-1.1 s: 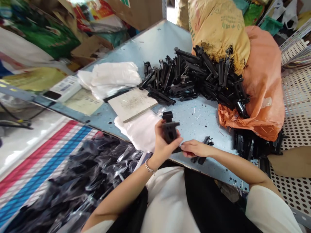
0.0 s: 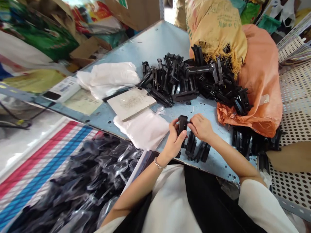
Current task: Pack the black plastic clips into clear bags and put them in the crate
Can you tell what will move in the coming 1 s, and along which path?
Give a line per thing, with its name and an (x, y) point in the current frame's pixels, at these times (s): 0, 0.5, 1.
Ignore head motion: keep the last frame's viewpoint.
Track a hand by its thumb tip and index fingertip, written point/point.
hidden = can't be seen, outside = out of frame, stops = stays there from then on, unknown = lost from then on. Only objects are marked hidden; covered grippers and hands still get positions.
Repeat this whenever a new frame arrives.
black plastic clip: (182, 131) (177, 144) (176, 140)
left hand: (184, 131)/(178, 120) (181, 130)/(182, 130) (178, 126)/(178, 127)
right hand: (187, 123)/(190, 125) (187, 133)/(186, 132) (185, 141)/(191, 139)

